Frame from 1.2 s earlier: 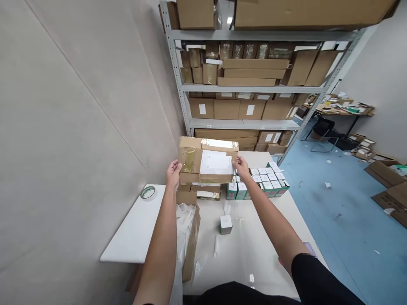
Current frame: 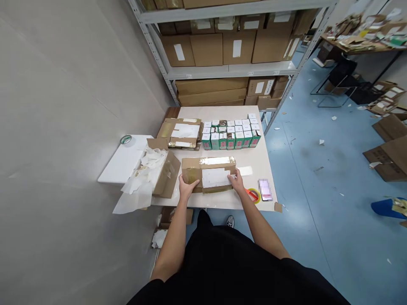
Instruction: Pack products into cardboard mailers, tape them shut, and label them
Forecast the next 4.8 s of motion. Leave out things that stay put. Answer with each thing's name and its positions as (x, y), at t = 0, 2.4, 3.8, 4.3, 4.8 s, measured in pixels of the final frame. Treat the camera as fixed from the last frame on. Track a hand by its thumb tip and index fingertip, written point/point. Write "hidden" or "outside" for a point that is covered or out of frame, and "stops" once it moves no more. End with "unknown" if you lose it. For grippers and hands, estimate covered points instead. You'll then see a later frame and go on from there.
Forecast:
small cardboard mailer box: (209, 175) (209, 186) stops
left hand: (198, 180)/(185, 173) (199, 185)/(201, 183) (204, 189)/(204, 186) (203, 192)/(203, 183) (200, 185)/(198, 180)
right hand: (229, 175)/(232, 167) (225, 189)/(227, 186) unknown

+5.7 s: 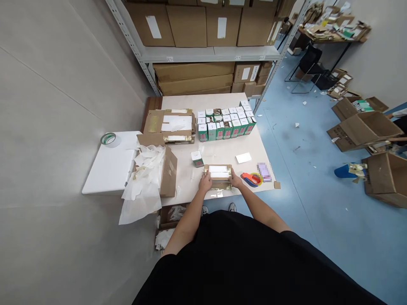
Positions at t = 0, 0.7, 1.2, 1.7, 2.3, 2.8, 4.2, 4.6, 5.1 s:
orange and blue tape dispenser: (252, 179) (251, 176) (252, 177) (262, 180) (235, 167) (225, 170) (225, 168) (222, 172) (221, 172)
left hand: (211, 178)/(207, 170) (215, 179)/(207, 170) (214, 180)/(207, 171) (214, 178)/(207, 170) (216, 179)/(209, 170) (216, 179)/(208, 169) (199, 168)/(200, 168) (198, 173)/(200, 173) (201, 174)/(204, 174)
right hand: (228, 178)/(232, 169) (251, 176)/(254, 167) (249, 183)/(249, 179) (256, 183)/(258, 181) (235, 175)/(235, 173) (226, 177)/(225, 174) (227, 168)/(226, 165) (222, 171)/(224, 169) (222, 171)/(223, 169)

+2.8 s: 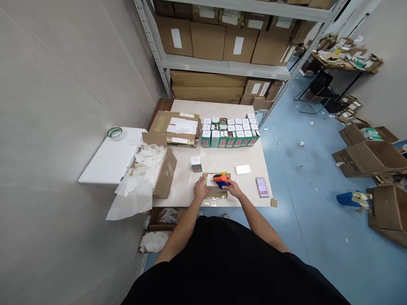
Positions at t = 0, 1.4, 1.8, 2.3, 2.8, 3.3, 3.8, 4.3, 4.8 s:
orange and blue tape dispenser: (222, 180) (222, 177) (218, 181) (218, 181) (217, 180) (218, 180) (244, 179) (246, 181) (247, 185)
left hand: (212, 187)/(205, 176) (196, 173)/(197, 173) (195, 178)/(196, 179) (198, 180)/(200, 180) (202, 185)/(199, 173) (204, 191)/(208, 174) stops
right hand: (222, 186)/(222, 184) (224, 178)/(223, 174) (219, 180)/(221, 178) (218, 180)/(221, 178) (217, 180)/(220, 178) (216, 180)/(222, 178) (241, 178)/(248, 178) (244, 181)/(249, 180) (244, 186)/(246, 183)

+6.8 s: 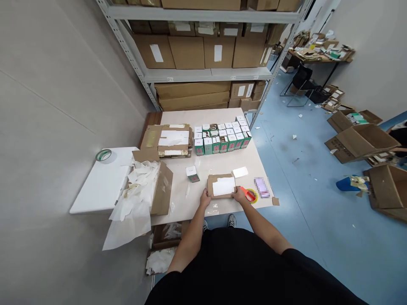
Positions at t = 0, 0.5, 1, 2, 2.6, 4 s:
small cardboard mailer box: (222, 186) (220, 178) (220, 183) (221, 190) (187, 205) hidden
left hand: (214, 195)/(208, 185) (214, 191)/(203, 178) (212, 190)/(212, 191) (215, 202)/(216, 203) (187, 220)/(187, 219) unknown
right hand: (233, 194)/(234, 187) (241, 178)/(236, 179) unknown

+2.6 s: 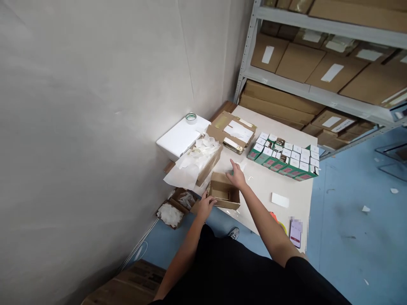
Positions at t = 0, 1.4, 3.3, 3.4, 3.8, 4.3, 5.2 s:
small cardboard mailer box: (224, 191) hidden (256, 193) (256, 193) (256, 193) (256, 193) (261, 193)
green and white product carton: hidden hidden (231, 168) (230, 169) (234, 167) (260, 189) (257, 196)
wad of white packing paper: hidden (222, 151) (253, 190) (253, 190) (253, 190) hidden hidden
right hand: (227, 173)/(231, 159) (225, 149)/(223, 145) (236, 164)/(234, 162) (235, 164)/(232, 162) (246, 170)/(248, 171) (273, 194)/(278, 193) (275, 204)/(278, 196)

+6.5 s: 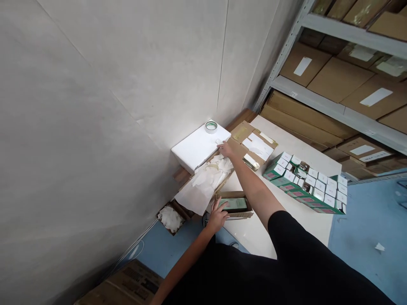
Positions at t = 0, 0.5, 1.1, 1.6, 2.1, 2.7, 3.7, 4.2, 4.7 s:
small cardboard mailer box: (233, 205) (232, 204) (251, 208) (271, 221) (271, 222) (271, 224) (266, 219) (264, 219) (267, 223)
orange and blue tape dispenser: (286, 260) (286, 260) (286, 260) (286, 260) (286, 260) (286, 260) (283, 249) (276, 236) (269, 222)
green and white product carton: (233, 204) (234, 202) (250, 208) (267, 219) (268, 222) (268, 222) hidden hidden hidden
wad of white packing paper: hidden (222, 155) (258, 169) (269, 220) (271, 224) hidden hidden hidden hidden
left hand: (228, 215)/(228, 218) (229, 214)/(229, 218) (244, 219)/(242, 220) (261, 224)/(259, 223) unknown

